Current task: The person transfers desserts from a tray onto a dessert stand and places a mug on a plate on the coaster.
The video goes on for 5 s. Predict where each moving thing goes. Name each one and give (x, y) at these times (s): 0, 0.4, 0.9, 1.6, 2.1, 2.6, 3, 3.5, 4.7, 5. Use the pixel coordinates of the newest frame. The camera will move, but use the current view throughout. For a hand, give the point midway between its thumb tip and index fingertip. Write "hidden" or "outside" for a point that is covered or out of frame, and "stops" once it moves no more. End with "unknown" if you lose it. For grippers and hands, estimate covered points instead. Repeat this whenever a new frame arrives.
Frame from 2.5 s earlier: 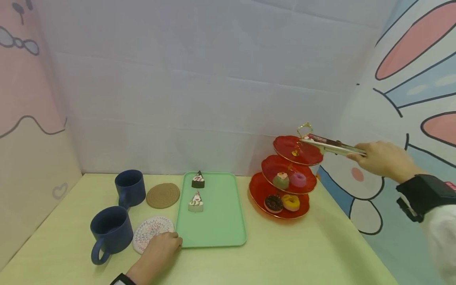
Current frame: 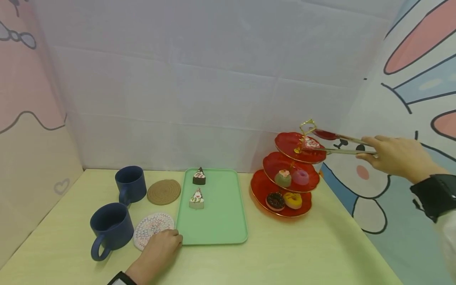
metal tongs: (341, 145) (357, 152) (346, 174) (251, 207) (219, 209) (212, 207) (212, 203) (234, 192) (315, 150) (314, 147)
white cake slice: (197, 200) (197, 200) (197, 200) (197, 200) (197, 200) (197, 200) (197, 198) (217, 184) (292, 141) (292, 138)
right hand: (359, 152) (377, 163) (370, 190) (266, 218) (235, 220) (226, 216) (228, 215) (252, 207) (337, 165) (332, 163)

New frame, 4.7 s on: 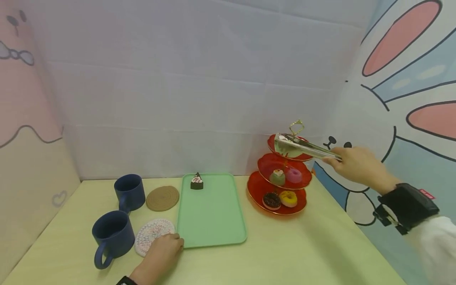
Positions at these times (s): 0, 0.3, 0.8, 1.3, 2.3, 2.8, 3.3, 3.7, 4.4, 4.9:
metal tongs: (305, 148) (303, 146) (299, 146) (297, 145) (300, 145) (299, 149) (295, 145) (258, 159) (211, 185) (200, 186)
right hand: (326, 160) (321, 159) (315, 158) (314, 157) (318, 161) (316, 160) (312, 155) (276, 176) (224, 197) (212, 195)

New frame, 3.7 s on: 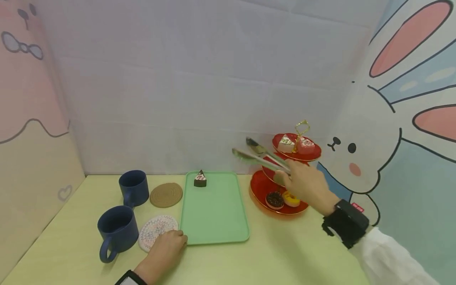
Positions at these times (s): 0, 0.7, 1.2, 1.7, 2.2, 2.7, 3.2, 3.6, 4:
metal tongs: (264, 158) (215, 183) (204, 183) (207, 180) (210, 180) (219, 180) (290, 162) (339, 152) hidden
chocolate cake slice: (200, 180) (200, 180) (200, 180) (197, 176) (199, 176) (204, 176) (262, 152) (302, 145) hidden
right hand: (281, 176) (228, 195) (216, 193) (218, 191) (221, 191) (235, 192) (309, 176) (363, 160) unknown

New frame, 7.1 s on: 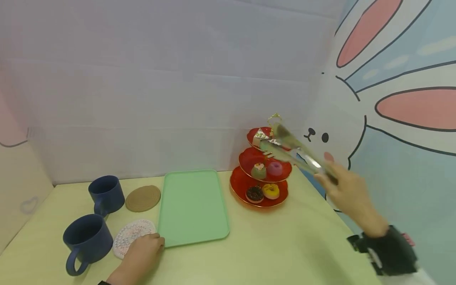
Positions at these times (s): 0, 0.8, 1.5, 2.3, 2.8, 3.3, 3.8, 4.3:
metal tongs: (299, 154) (209, 195) (206, 193) (212, 196) stops
white speckled coaster: (134, 237) (134, 237) (134, 237) (134, 237) (135, 240) (137, 271) (194, 270) (251, 253)
left hand: (162, 249) (160, 250) (161, 248) (136, 251) (132, 254) (132, 284) (186, 283) (241, 260)
right hand: (315, 173) (223, 205) (220, 204) (179, 227) (144, 245) (148, 274) (204, 279) (258, 264)

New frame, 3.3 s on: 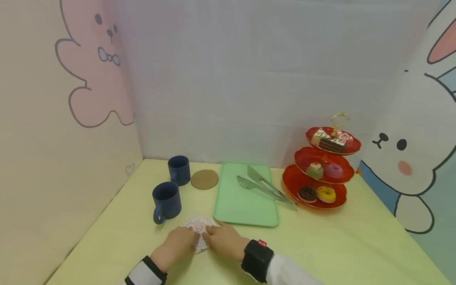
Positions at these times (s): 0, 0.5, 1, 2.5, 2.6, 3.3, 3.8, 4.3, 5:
white speckled coaster: (200, 234) (246, 245) (301, 245) (344, 226) (343, 225) (339, 224) stops
dark blue mug: (167, 200) (167, 200) (167, 200) (167, 200) (167, 200) (167, 200) (167, 201) (184, 202) (257, 211)
left hand: (194, 243) (236, 255) (289, 250) (336, 231) (336, 231) (226, 199) (158, 197) (185, 203) (247, 212)
right hand: (206, 240) (253, 257) (305, 259) (346, 239) (347, 239) (292, 216) (274, 225) (245, 231) (275, 224)

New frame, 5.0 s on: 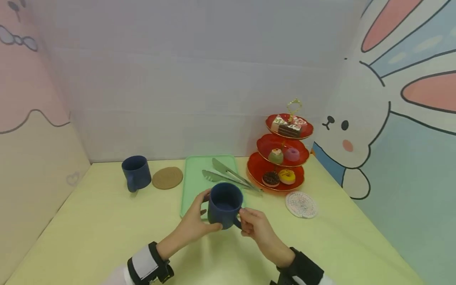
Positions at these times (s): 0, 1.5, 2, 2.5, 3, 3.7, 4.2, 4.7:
brown woven coaster: (167, 177) (167, 177) (165, 202) (177, 251) (265, 240) (268, 208) stops
dark blue mug: (225, 205) (307, 195) stops
left hand: (215, 207) (174, 198) (161, 214) unknown
right hand: (243, 215) (297, 184) (190, 205) (188, 261) unknown

